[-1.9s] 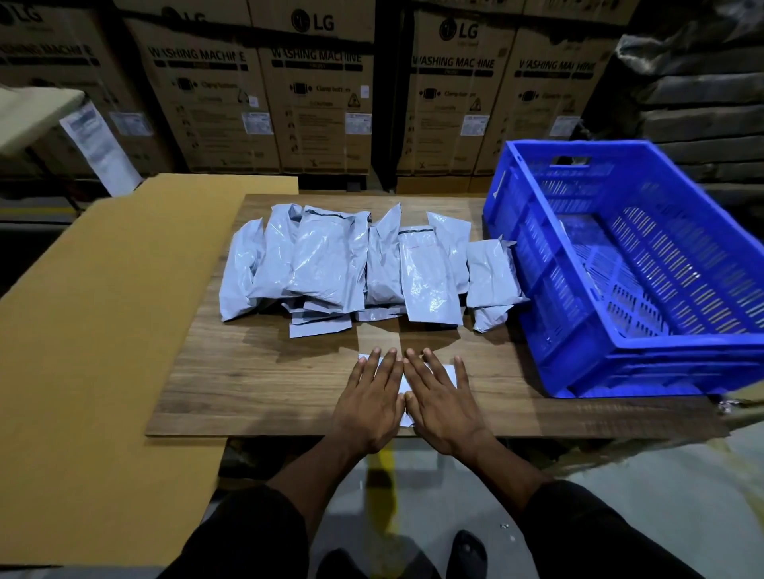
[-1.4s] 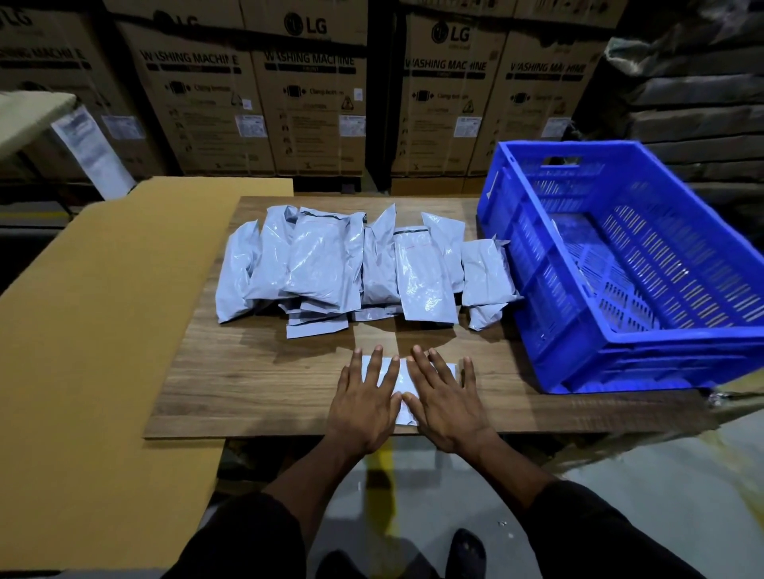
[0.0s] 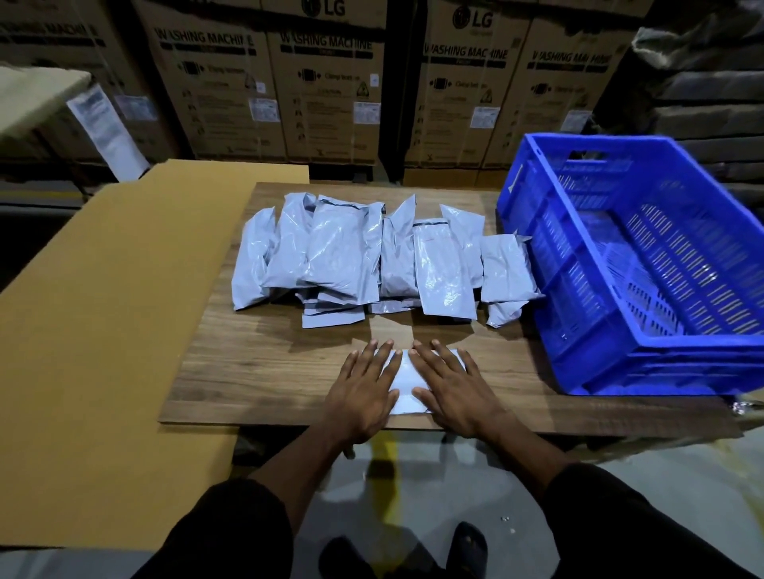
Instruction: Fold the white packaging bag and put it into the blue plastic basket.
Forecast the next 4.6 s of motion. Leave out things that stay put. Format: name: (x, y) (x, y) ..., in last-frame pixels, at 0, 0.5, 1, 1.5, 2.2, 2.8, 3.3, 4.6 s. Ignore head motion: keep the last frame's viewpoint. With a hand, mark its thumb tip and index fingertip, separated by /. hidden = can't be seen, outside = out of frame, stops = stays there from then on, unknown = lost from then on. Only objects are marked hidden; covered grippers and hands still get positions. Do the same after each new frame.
white packaging bag: (408, 381) (409, 381) (415, 380) (415, 376) (416, 381) (412, 382) (417, 382) (437, 324)
left hand: (392, 391)/(392, 357) (357, 394)/(367, 354) (401, 398)/(401, 362) (405, 395)/(398, 362) (406, 387)/(404, 360) (382, 382)/(369, 338) (403, 399)/(399, 363) (387, 367)/(373, 342)
right hand: (420, 387)/(415, 352) (456, 389)/(447, 353) (419, 397)/(415, 360) (416, 395)/(411, 358) (423, 391)/(426, 360) (445, 381)/(449, 340) (429, 398)/(432, 356) (461, 365)/(435, 350)

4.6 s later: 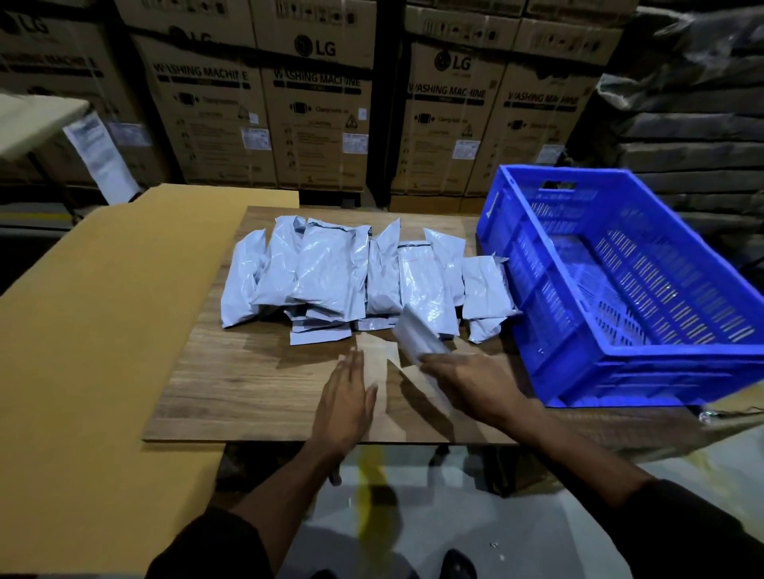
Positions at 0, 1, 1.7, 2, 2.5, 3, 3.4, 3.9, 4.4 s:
white packaging bag: (420, 339) (607, 271) (575, 284) (572, 287) (572, 286) (574, 274) stops
long white packaging bag: (426, 284) (426, 284) (426, 284) (426, 284) (426, 284) (426, 284) (423, 278) (425, 288) (432, 304)
left hand: (373, 382)/(360, 359) (461, 397)/(444, 379) (463, 395)/(445, 374) (462, 398)/(444, 376) (461, 399)/(444, 376) (427, 399)/(416, 380) (383, 393)/(367, 375) (381, 404)/(368, 373) (377, 406)/(354, 369)
right hand: (444, 379)/(419, 365) (613, 286)/(591, 277) (586, 293)/(561, 273) (570, 293)/(571, 270) (565, 280)/(566, 277) (508, 212)/(511, 201) (399, 317)/(420, 286) (449, 355)/(445, 321) (442, 365)/(430, 339)

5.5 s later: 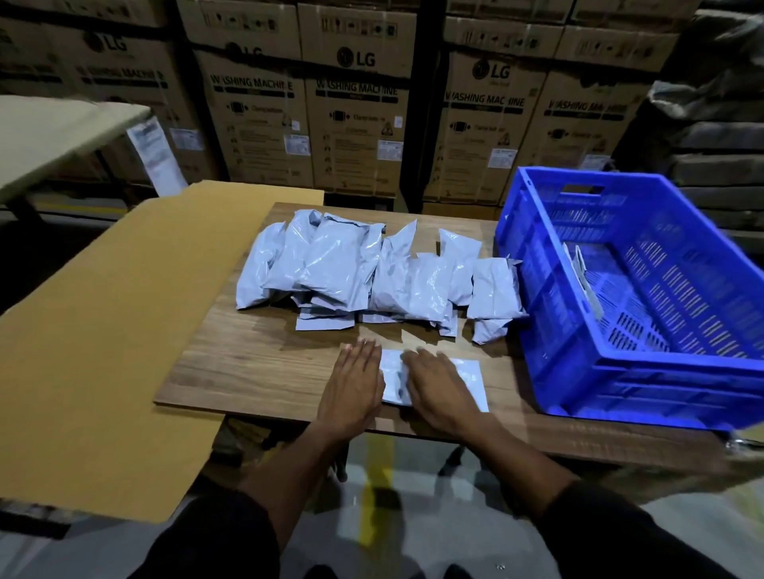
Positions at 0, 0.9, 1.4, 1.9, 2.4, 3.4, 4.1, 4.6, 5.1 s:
long white packaging bag: (427, 378) (414, 383) (415, 385) (418, 382) (410, 385) stops
left hand: (378, 375)/(373, 356) (389, 394)/(387, 366) (388, 397)/(384, 367) (389, 382)/(382, 364) (390, 381)/(390, 359) (392, 376)/(392, 358) (360, 382)/(352, 360) (388, 390)/(385, 366) (381, 388)/(377, 357)
right hand: (412, 377)/(406, 358) (401, 394)/(403, 371) (415, 392)/(423, 368) (451, 380)/(460, 352) (408, 392)/(414, 367) (398, 394)/(400, 360) (440, 388)/(448, 356) (416, 395)/(421, 365) (419, 419)/(426, 397)

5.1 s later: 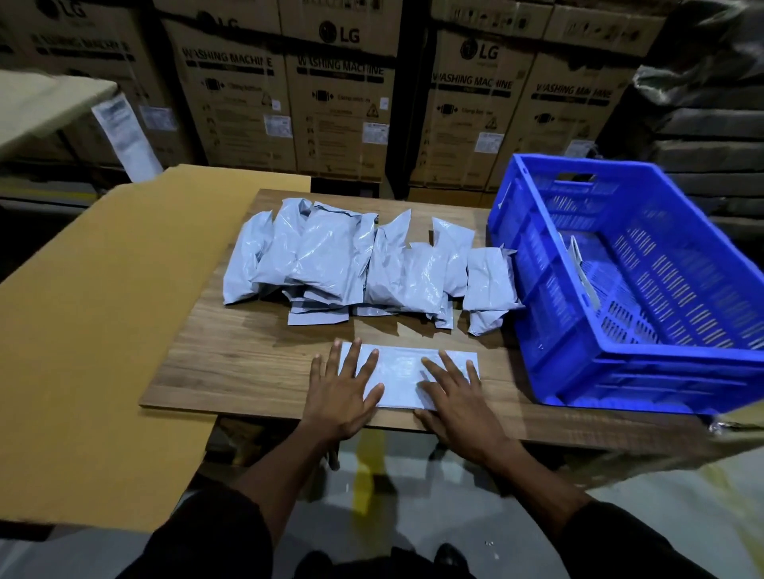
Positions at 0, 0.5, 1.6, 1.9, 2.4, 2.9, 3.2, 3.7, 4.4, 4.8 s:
long white packaging bag: (406, 377) (413, 365) (647, 243) (607, 278) (596, 289) (585, 297) (589, 295) (598, 282) stops
small white packaging bag: (491, 279) (491, 279) (491, 279) (491, 279) (491, 279) (491, 279) (491, 279) (491, 279) (486, 272) (423, 317)
left hand: (379, 384)/(372, 351) (345, 387)/(371, 359) (445, 381)/(429, 364) (443, 382)/(429, 360) (444, 381)/(429, 357) (444, 381)/(431, 357) (446, 385)/(431, 359) (439, 386)/(430, 363) (407, 386)/(404, 356) (391, 368)/(367, 322)
right hand: (418, 413)/(423, 391) (408, 420)/(389, 394) (656, 246)/(649, 232) (611, 283)/(602, 279) (590, 290)/(603, 267) (564, 260)/(561, 276) (568, 257)/(571, 268) (517, 217)/(522, 201) (471, 306)/(475, 273) (437, 360)/(428, 319)

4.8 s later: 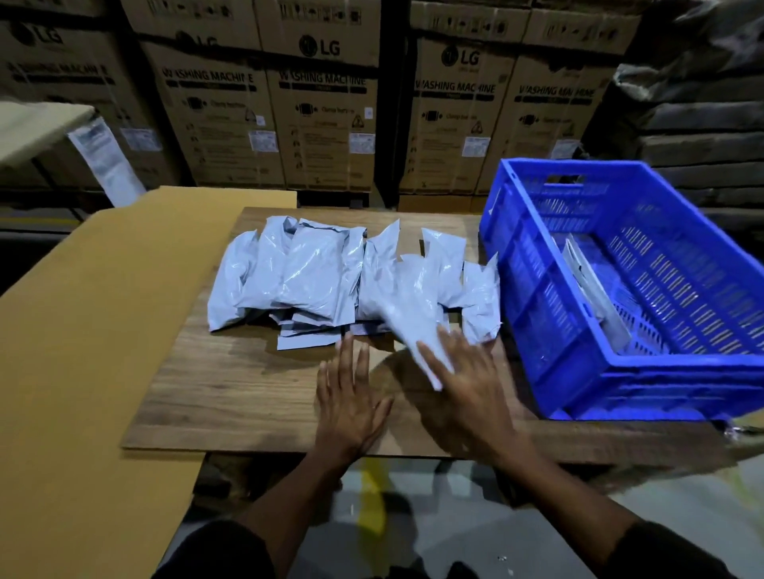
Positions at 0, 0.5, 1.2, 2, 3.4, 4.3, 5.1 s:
small white packaging bag: (418, 337) (391, 391) (389, 389) (391, 392) (391, 392) (386, 390) (393, 389)
left hand: (388, 391)/(360, 344) (369, 421)/(362, 384) (382, 397)/(379, 366) (385, 402)/(379, 373) (376, 402)/(351, 375) (371, 385)/(370, 367) (370, 393)/(349, 365)
right hand: (435, 381)/(424, 338) (437, 430)/(409, 402) (400, 398)/(397, 364) (400, 399)/(396, 365) (407, 400)/(414, 370) (393, 397)/(392, 374) (421, 402)/(434, 362)

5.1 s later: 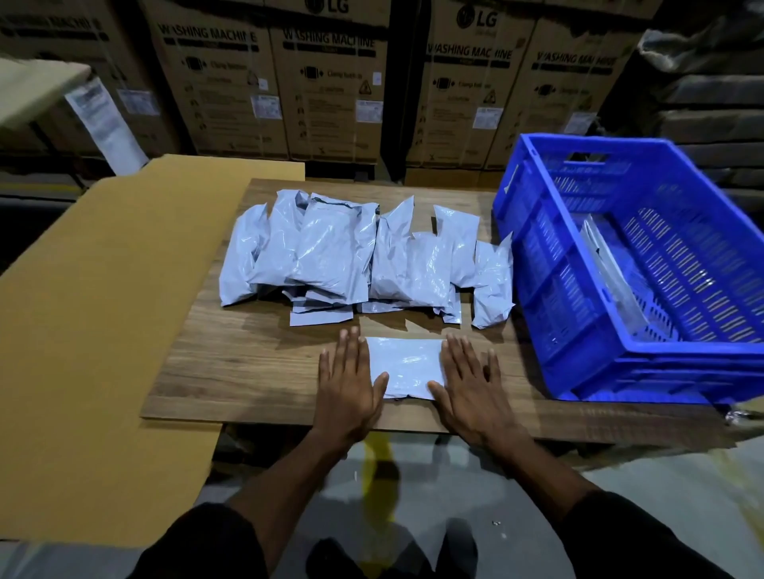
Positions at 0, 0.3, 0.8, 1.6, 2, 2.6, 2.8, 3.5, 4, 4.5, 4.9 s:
small white packaging bag: (405, 367) (397, 367) (397, 367) (398, 369) (395, 363) (397, 359) (391, 358) (400, 375) (403, 370) (404, 377) (400, 375)
left hand: (383, 370)/(362, 342) (400, 398)/(390, 358) (387, 377)/(379, 356) (383, 381)/(380, 354) (383, 397)/(368, 367) (354, 380)/(371, 357) (349, 376)/(373, 347) (385, 384)/(380, 360) (393, 373)/(394, 350) (388, 388)/(389, 354) (387, 390)/(384, 358)
right hand: (433, 380)/(445, 341) (407, 404)/(410, 363) (408, 384)/(405, 356) (414, 407)/(411, 358) (415, 398)/(407, 373) (414, 400)/(392, 381) (420, 399)/(400, 389) (415, 364)/(409, 348) (403, 387)/(401, 354) (410, 393)/(417, 354) (410, 388)/(411, 350)

